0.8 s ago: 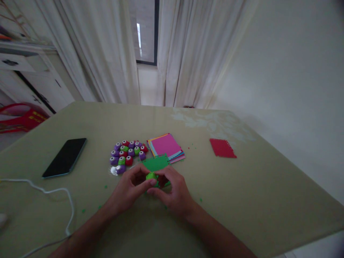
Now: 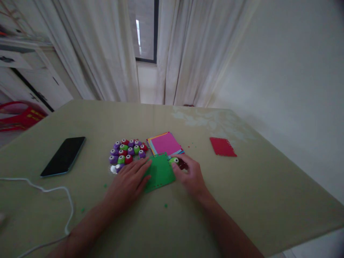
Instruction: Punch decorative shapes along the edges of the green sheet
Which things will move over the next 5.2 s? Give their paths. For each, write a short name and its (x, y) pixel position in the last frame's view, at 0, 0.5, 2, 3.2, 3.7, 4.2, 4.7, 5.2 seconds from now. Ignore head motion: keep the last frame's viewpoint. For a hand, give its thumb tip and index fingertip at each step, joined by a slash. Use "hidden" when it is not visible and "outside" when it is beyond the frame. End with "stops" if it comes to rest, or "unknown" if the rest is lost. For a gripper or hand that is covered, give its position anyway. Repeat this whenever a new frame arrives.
green paper sheet: (158, 172) (156, 179) (149, 165) (152, 175) (153, 173) stops
green craft punch: (174, 162) (178, 158) (170, 165) (167, 171) stops
left hand: (149, 176)/(153, 165) (151, 178)/(150, 162) (150, 167)/(146, 164) (154, 175)/(147, 159) (156, 184)/(159, 173) (159, 190)/(164, 180) stops
right hand: (172, 165)/(170, 158) (176, 159)/(176, 156) (168, 170)/(172, 162) (167, 175)/(167, 169) (167, 173)/(166, 169) stops

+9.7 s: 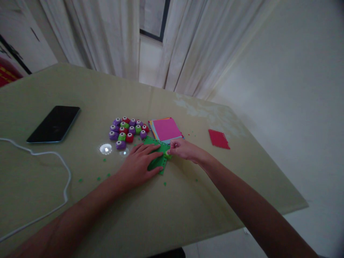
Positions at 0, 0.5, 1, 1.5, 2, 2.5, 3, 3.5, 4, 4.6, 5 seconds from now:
green paper sheet: (155, 154) (156, 155) (154, 154) (155, 155) (155, 158) (153, 166) (154, 171) stops
green craft punch: (168, 155) (170, 156) (171, 153) (173, 150) (185, 144) (189, 139) (194, 139) stops
purple craft punch: (121, 145) (121, 145) (121, 145) (121, 145) (121, 145) (121, 145) (121, 145) (119, 147) (161, 162) (164, 163) (174, 147)
left hand: (161, 167)/(163, 154) (161, 166)/(163, 154) (160, 167)/(163, 153) (159, 168)/(164, 154) (158, 172)/(166, 159) (161, 177)/(167, 162) (138, 139)/(134, 134) (124, 145)/(120, 145) (156, 166)/(162, 161) (156, 170)/(165, 164) (152, 157)/(143, 144)
right hand: (168, 153)/(173, 151) (167, 153)/(172, 151) (167, 152)/(169, 151) (171, 158)/(170, 153) (183, 149)/(181, 146) (187, 142)/(186, 141) (192, 139)/(195, 133) (184, 142)/(186, 133) (156, 171)/(157, 165) (158, 172)/(162, 171) (172, 150)/(170, 149)

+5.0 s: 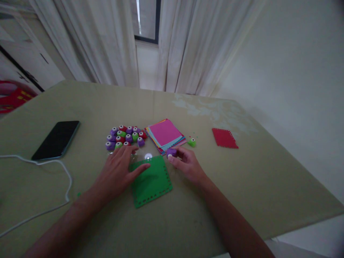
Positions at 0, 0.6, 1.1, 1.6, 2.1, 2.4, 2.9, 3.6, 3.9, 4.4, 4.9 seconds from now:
green paper sheet: (151, 181) (147, 183) (152, 165) (155, 168) (155, 168) (155, 167) (155, 168) (154, 172) (153, 175) stops
purple craft punch: (171, 153) (175, 151) (173, 151) (173, 150) (173, 150) (174, 150) (173, 150) (169, 157) (168, 159) stops
left hand: (149, 166)/(141, 152) (145, 170)/(144, 160) (144, 153)/(145, 161) (145, 154)/(149, 161) (146, 154)/(149, 162) (145, 154)/(148, 162) (145, 154)/(149, 161) (147, 157)/(144, 168) (149, 162)/(148, 147) (156, 179)/(156, 161) (158, 186)/(160, 165)
right hand: (168, 158)/(167, 156) (176, 150)/(169, 146) (173, 151)/(170, 145) (173, 151)/(171, 144) (174, 151)/(171, 144) (175, 150)/(172, 144) (174, 151)/(172, 144) (167, 159)/(166, 151) (164, 160)/(166, 157) stops

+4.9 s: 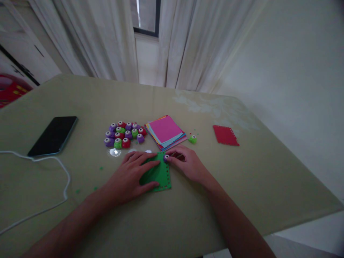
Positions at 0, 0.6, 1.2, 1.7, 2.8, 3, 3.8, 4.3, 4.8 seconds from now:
purple craft punch: (167, 158) (167, 158) (167, 159) (166, 160) (164, 161) (165, 161) (179, 150) (188, 142) (188, 142)
purple craft punch: (141, 138) (141, 138) (141, 138) (141, 138) (141, 138) (141, 138) (141, 138) (141, 138) (141, 152)
left hand: (158, 183)/(160, 162) (158, 184)/(160, 163) (158, 183)/(161, 163) (159, 183)/(161, 163) (159, 182)/(162, 163) (160, 182)/(162, 163) (158, 183)/(160, 161) (150, 162)/(152, 150) (142, 152)/(143, 148)
right hand: (166, 157)/(165, 155) (166, 158)/(164, 156) (166, 157)/(165, 156) (166, 155)/(168, 155) (168, 156)/(172, 157) (168, 156)/(173, 156) (179, 151)/(178, 149) (186, 143)/(184, 139) (173, 149)/(171, 146)

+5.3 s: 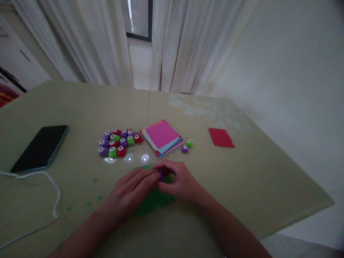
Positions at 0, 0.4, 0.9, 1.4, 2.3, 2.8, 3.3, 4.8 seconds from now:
purple craft punch: (160, 176) (175, 158) (169, 160) (170, 157) (169, 158) (166, 163) (164, 168) (164, 168)
left hand: (151, 184)/(161, 175) (155, 186)/(152, 166) (152, 183)/(153, 166) (150, 170)/(150, 166) (149, 169)/(149, 165) (148, 169)/(149, 165) (151, 173)/(153, 168) (152, 195)/(158, 176)
right hand: (154, 183)/(151, 169) (171, 159)/(170, 156) (167, 159)/(166, 158) (170, 155)/(167, 152) (168, 159)/(165, 154) (165, 164)/(161, 160) (163, 168)/(157, 165) (165, 169)/(159, 164)

